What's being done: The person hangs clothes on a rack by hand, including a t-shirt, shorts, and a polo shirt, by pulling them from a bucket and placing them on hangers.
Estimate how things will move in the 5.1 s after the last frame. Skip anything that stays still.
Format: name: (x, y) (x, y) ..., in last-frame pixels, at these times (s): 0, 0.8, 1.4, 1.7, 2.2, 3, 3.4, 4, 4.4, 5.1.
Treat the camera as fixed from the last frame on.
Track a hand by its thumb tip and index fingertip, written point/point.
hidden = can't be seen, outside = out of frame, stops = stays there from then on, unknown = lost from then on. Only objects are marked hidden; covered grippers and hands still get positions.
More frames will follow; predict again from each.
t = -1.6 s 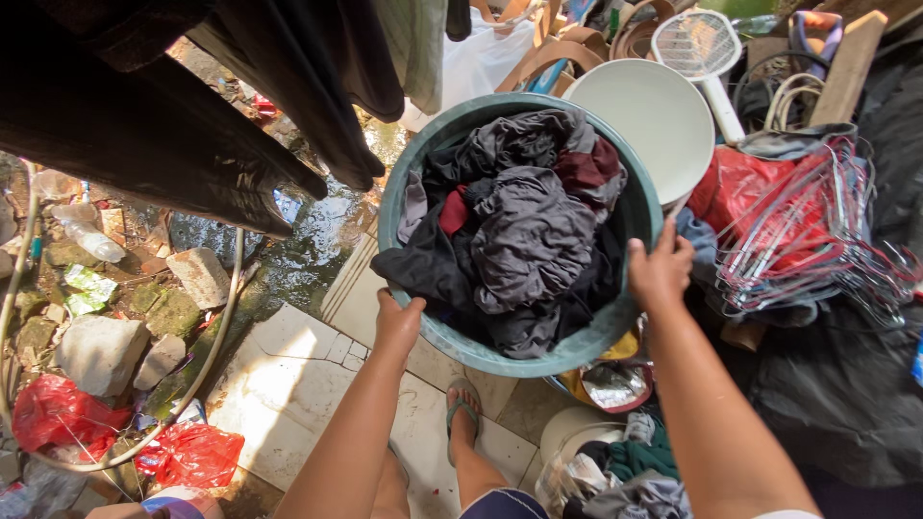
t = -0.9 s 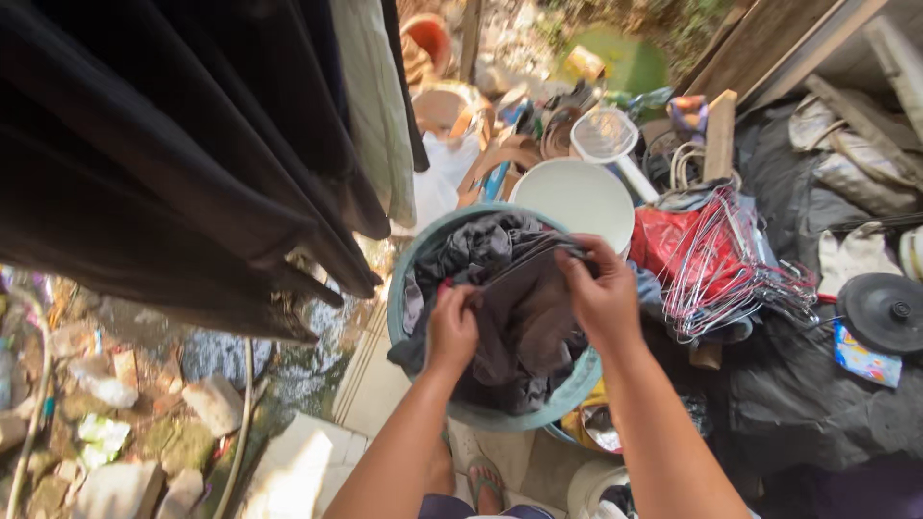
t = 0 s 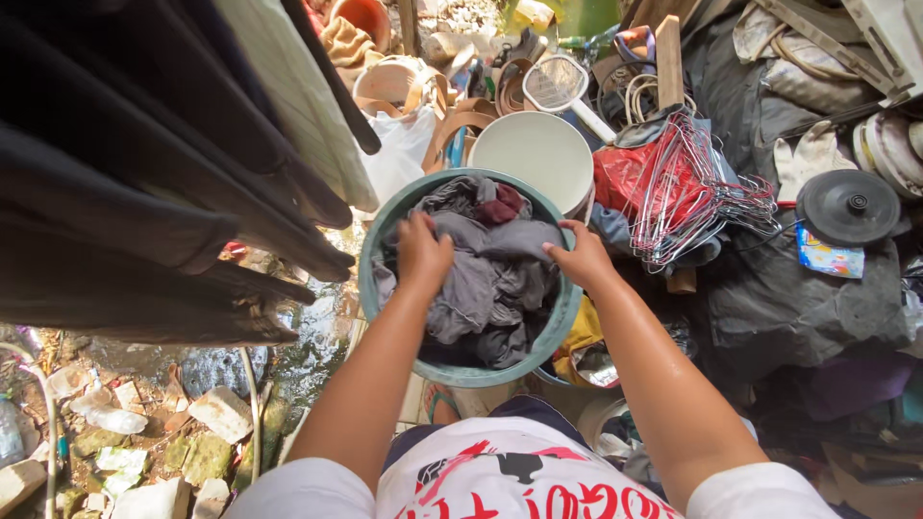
gray-brown t-shirt: (483, 274) (450, 264) (448, 269) (473, 242) (478, 246) (406, 261) (437, 240) (475, 223) (492, 188) (447, 204)
dark wire hanger: hidden hidden (708, 195) (700, 90) (550, 166) (669, 316) (681, 267) (620, 178) (584, 158) (501, 159)
left hand: (443, 238)/(427, 224) (518, 246)/(512, 243) (528, 240)/(523, 229) (528, 187)/(520, 185) (455, 195)/(441, 195) (408, 190)/(393, 185) (462, 129)/(414, 138) (525, 80)/(512, 61) (531, 192)/(520, 161) (403, 126)/(408, 92)
right hand: (546, 247)/(566, 223) (638, 207)/(658, 209) (683, 188)/(684, 187) (700, 119)/(688, 124) (532, 186)/(541, 178) (578, 303)/(551, 297) (616, 264)/(583, 256) (578, 177)/(552, 167) (574, 146)/(551, 138) (534, 188)/(551, 179)

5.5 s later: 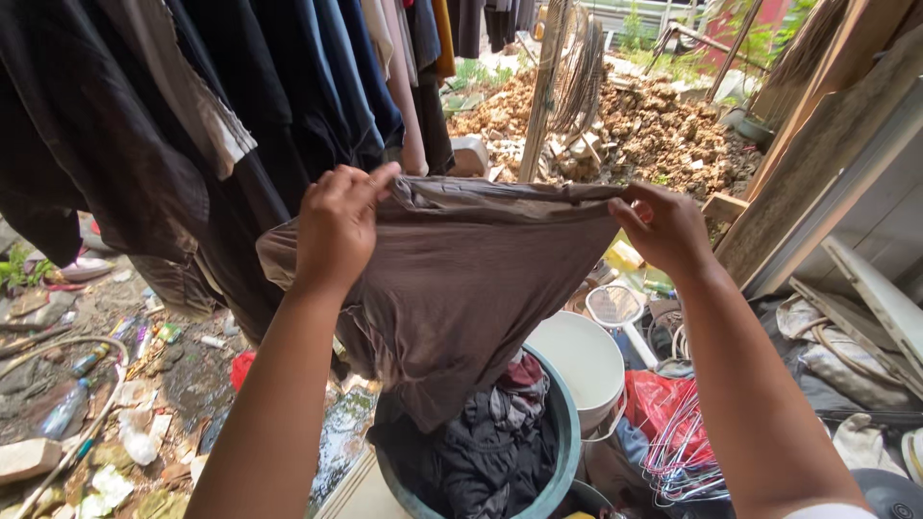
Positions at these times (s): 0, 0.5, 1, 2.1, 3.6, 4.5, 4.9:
gray-brown t-shirt: (447, 288) (494, 308) (474, 281) (144, 127) (117, 86) (166, 299) (166, 299)
dark wire hanger: (534, 199) (536, 189) (561, 98) outside hidden hidden hidden
black shorts: (469, 461) (469, 461) (469, 461) (469, 461) (469, 461) (469, 461) (481, 430)
left hand: (373, 190)/(394, 166) (455, 177)/(434, 154) (345, 161)/(322, 170) outside (155, 172)/(136, 150) (410, 350)/(399, 333) (456, 463)/(449, 452)
right hand: (610, 205)/(617, 205) (576, 185)/(561, 186) (622, 137)/(614, 138) outside (295, 150)/(308, 147) (497, 329)/(498, 321) (511, 466)/(508, 430)

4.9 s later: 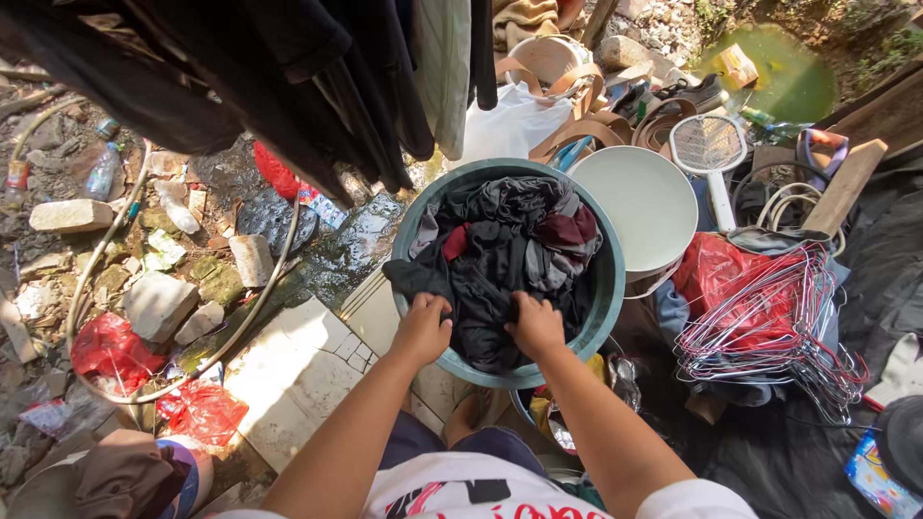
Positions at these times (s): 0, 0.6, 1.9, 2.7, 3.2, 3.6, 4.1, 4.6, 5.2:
black shorts: (483, 296) (491, 286) (440, 280) (515, 296) (475, 297) (503, 261) (505, 246) (500, 271) (505, 264)
left hand: (451, 321)/(447, 309) (480, 227)/(497, 211) (455, 180)/(460, 156) (563, 283)/(610, 249) (523, 233)/(534, 221) (420, 178)/(419, 167) (427, 186)/(431, 163) (435, 157)/(438, 181) (406, 197)/(398, 179)
right hand: (507, 329)/(514, 295) (523, 290)/(514, 295) (446, 229)/(425, 208) (473, 234)/(459, 230) (491, 230)/(467, 226) (641, 300)/(681, 299) (710, 309)/(734, 301) (681, 330)/(673, 275) (665, 336)/(664, 284)

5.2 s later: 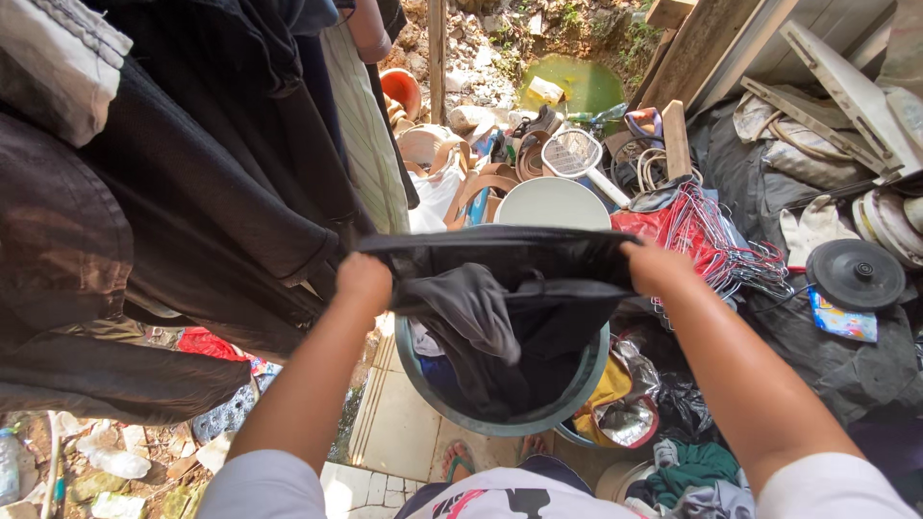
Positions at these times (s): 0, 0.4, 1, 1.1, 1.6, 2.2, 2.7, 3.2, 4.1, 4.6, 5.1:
black shorts: (505, 303) (506, 302) (525, 311) (510, 304) (536, 303) (582, 255) (561, 267) (500, 297) outside hidden hidden
left hand: (395, 297)/(379, 287) (412, 322)/(416, 289) (424, 313)/(423, 309) (374, 251)/(374, 241) (409, 277)/(397, 254) (391, 230)/(395, 206) (384, 286)/(379, 263) (276, 396)/(258, 367) outside unknown
right hand: (649, 285)/(621, 249) (657, 245)/(632, 218) (662, 239)/(670, 194) (666, 237)/(684, 204) (686, 202)/(705, 191) (761, 154)/(755, 131) (716, 139)/(695, 135) (644, 108)/(625, 111) outside unknown

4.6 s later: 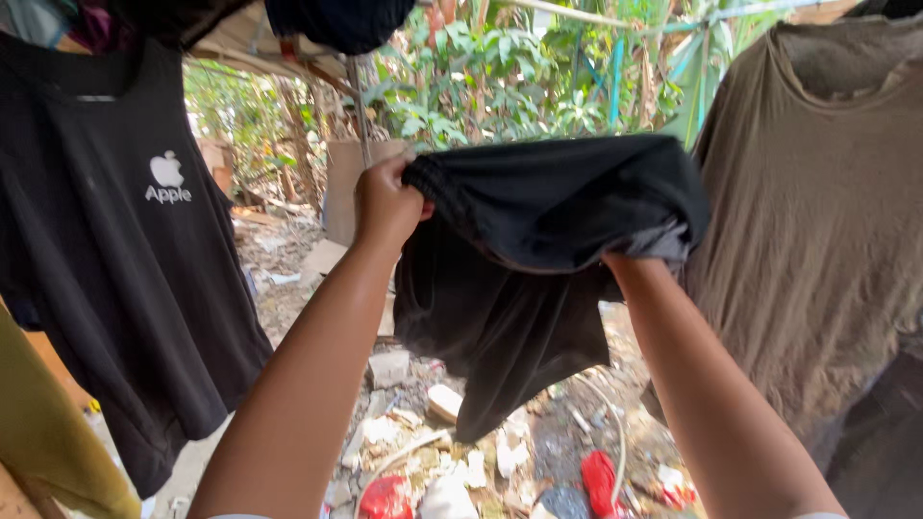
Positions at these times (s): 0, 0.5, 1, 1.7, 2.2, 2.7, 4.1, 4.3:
black shorts: (534, 259) (571, 135) (612, 51) (566, 154) (538, 82) (538, 82) hidden hidden
left hand: (428, 172)/(425, 160) (373, 17)/(361, 22) outside outside (498, 54)/outside (588, 356)/(578, 318) outside outside
right hand: (589, 210)/(592, 202) (551, 82)/(558, 80) outside outside (617, 130)/(638, 45) (696, 349)/(732, 273) outside outside

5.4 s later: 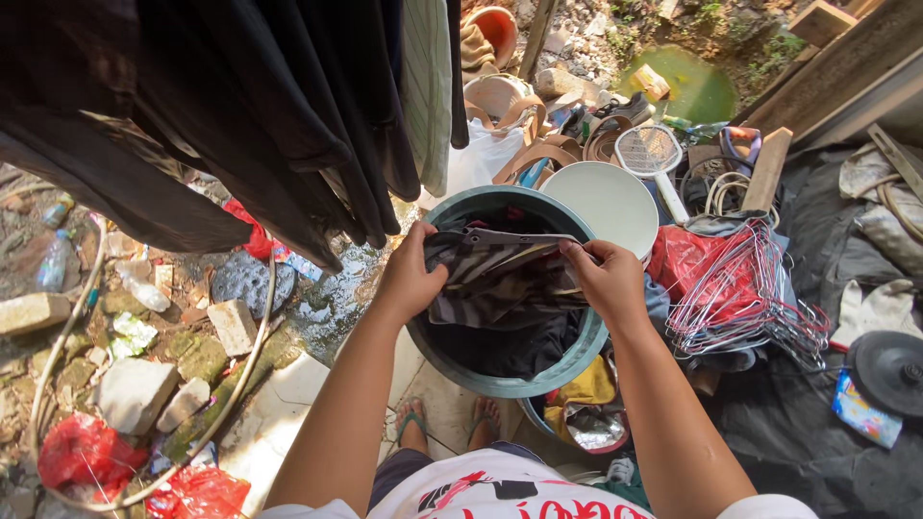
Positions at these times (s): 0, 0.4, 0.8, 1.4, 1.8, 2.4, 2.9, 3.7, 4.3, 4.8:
gray and maroon striped polo shirt: (502, 281) (469, 284) (500, 266) (571, 276) (570, 259) (568, 271) (564, 266) (462, 249) (487, 237) (504, 226)
pale wire hanger: hidden hidden hidden hidden hidden (731, 296) (775, 298) (512, 295) (554, 250) (557, 187)
left hand: (448, 265)/(434, 234) (461, 239)/(455, 210) (431, 250)/(447, 249) (599, 237)/(609, 233) (613, 242)/(599, 259) (583, 241)/(586, 246) (562, 212)/(554, 228) (498, 228)/(511, 215) (512, 169)/(517, 158) (428, 167)/(429, 156)
right hand: (563, 248)/(572, 263) (480, 254)/(473, 234) (577, 215)/(570, 190) (639, 293)/(646, 280) (695, 295)/(718, 298) (738, 283)/(738, 272) (785, 284)/(812, 273) (510, 277)/(503, 263) (546, 296)/(556, 260) (617, 205)/(606, 199)

